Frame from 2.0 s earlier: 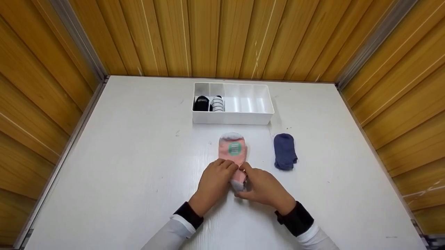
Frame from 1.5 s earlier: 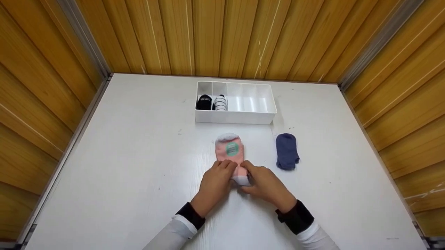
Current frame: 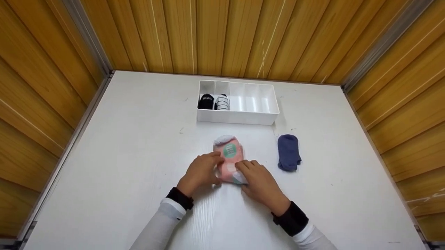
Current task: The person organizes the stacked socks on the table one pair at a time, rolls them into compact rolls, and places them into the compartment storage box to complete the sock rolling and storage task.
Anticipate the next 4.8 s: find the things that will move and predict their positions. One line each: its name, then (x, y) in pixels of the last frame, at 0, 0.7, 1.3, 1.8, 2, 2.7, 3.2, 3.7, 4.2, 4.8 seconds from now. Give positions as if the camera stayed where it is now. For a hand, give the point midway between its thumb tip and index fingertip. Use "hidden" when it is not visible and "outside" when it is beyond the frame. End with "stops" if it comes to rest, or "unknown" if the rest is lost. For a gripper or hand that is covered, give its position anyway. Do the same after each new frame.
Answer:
pink socks with green patch: (229, 160) (232, 160) (233, 159) (233, 157) (233, 158) (233, 155) (233, 157) (236, 163) stops
left hand: (227, 173) (233, 174) (234, 171) (234, 169) (233, 168) (235, 168) (234, 168) (238, 170) (240, 171) (238, 168)
right hand: (244, 177) (241, 174) (241, 172) (240, 170) (241, 170) (242, 168) (242, 168) (243, 172) (241, 170) (240, 169)

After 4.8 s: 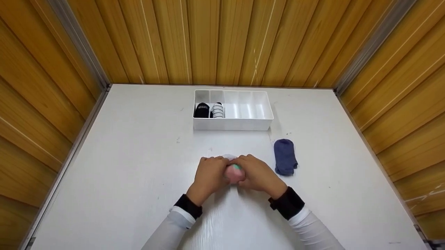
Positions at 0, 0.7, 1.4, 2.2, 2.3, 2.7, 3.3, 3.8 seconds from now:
pink socks with green patch: (234, 172) (231, 174) (228, 171) (229, 168) (229, 168) (228, 164) (227, 164) hidden
left hand: (235, 175) (233, 174) (229, 173) (232, 169) (233, 168) (226, 150) (195, 114) unknown
right hand: (238, 175) (239, 175) (236, 176) (234, 169) (233, 168) stops

